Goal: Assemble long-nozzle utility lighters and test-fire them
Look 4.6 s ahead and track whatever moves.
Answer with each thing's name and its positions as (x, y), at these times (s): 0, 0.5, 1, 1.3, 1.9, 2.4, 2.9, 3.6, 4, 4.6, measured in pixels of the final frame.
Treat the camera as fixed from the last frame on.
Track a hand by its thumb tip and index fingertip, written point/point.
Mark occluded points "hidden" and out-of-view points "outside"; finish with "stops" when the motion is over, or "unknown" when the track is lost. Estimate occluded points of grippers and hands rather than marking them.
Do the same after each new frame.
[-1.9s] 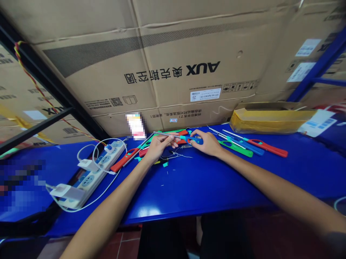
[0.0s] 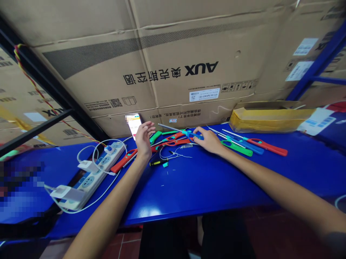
left hand: (148, 127)/(151, 123) (151, 127)/(156, 125) (148, 126)/(152, 128) (151, 125)/(152, 126) (146, 121)/(148, 125) (138, 121)/(138, 123) (138, 121)/(138, 123) (139, 122)/(139, 125) (152, 124)/(151, 127) (142, 121)/(142, 124)

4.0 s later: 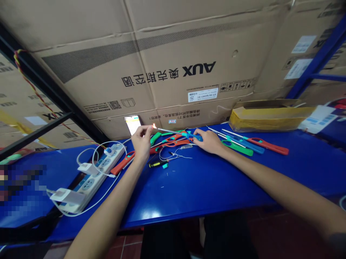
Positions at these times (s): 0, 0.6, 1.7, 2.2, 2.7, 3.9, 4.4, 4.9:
left hand: (150, 125)/(150, 128) (141, 122)/(141, 125) (133, 122)/(137, 123) (135, 133)/(131, 129) (140, 129)/(139, 129) (145, 123)/(145, 124) (139, 120)/(140, 122) (144, 121)/(147, 124)

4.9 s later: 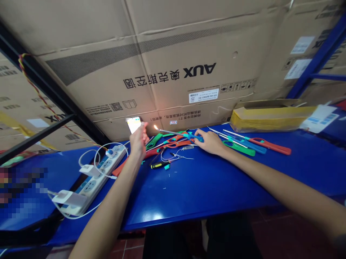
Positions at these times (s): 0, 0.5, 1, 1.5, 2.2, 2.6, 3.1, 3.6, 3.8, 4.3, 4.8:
blue long-nozzle utility lighter: (190, 136) (191, 136) (189, 133) (189, 138) (192, 134) (194, 132) (192, 136) (191, 137) (193, 135) (194, 130) (192, 133)
left hand: (145, 121)/(148, 125) (150, 124)/(148, 127) (143, 127)/(141, 128) (169, 139)/(173, 127) (173, 148)/(183, 137) (174, 150)/(182, 147) (174, 152)/(181, 153) (171, 148)/(176, 150) (172, 149)/(177, 152) stops
right hand: (194, 139)/(194, 136) (195, 139)/(194, 136) (192, 137)/(195, 134) (191, 140)/(193, 138) (199, 137)/(203, 141) (200, 135)/(205, 140) (192, 137)/(200, 141) (193, 138)/(199, 139) (196, 137)/(201, 140) (198, 133)/(201, 135) (197, 134)/(200, 135)

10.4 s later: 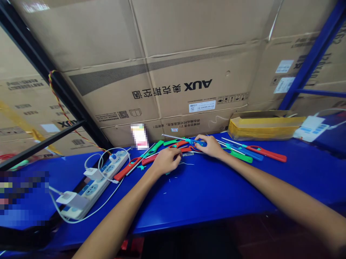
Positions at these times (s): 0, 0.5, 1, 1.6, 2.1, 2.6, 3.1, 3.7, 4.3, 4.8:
blue long-nozzle utility lighter: (191, 141) (192, 140) (184, 147) (184, 148) (183, 147) (183, 145) (182, 144) stops
left hand: (179, 156)/(183, 158) (180, 150)/(182, 150) (184, 146)/(183, 147) (185, 146)/(182, 155) (183, 144)/(184, 151) (173, 139)/(175, 138) (170, 137)/(171, 136) stops
right hand: (194, 144)/(194, 143) (195, 143)/(194, 142) (190, 150)/(189, 145) (190, 151)/(189, 145) (190, 151)/(189, 149) (190, 150)/(190, 147) (187, 149)/(188, 151) (185, 155)/(181, 151) stops

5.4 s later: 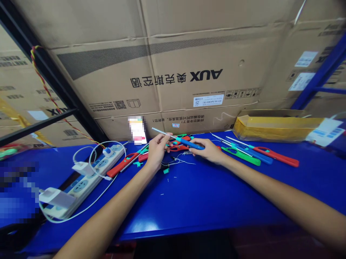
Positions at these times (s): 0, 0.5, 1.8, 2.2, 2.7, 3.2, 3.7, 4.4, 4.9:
blue long-nozzle utility lighter: (183, 142) (184, 145) (185, 151) (185, 146) (187, 144) (186, 145) (186, 147) (187, 147) (189, 149)
small teal plastic cap: (166, 170) (166, 170) (166, 170) (166, 170) (166, 170) (155, 136) (160, 137) stops
left hand: (173, 134)/(174, 135) (183, 141)/(181, 147) (178, 153)/(187, 148) (172, 154)/(176, 156) (168, 170)/(165, 173) (156, 136)/(156, 136) (160, 140)/(162, 140) (162, 139)/(162, 139) (162, 138)/(162, 141)
right hand: (189, 150)/(187, 149) (188, 153)/(184, 150) (190, 158)/(187, 157) (193, 154)/(190, 151) (194, 152)/(192, 146) (194, 152)/(190, 149) (195, 152)/(192, 154) stops

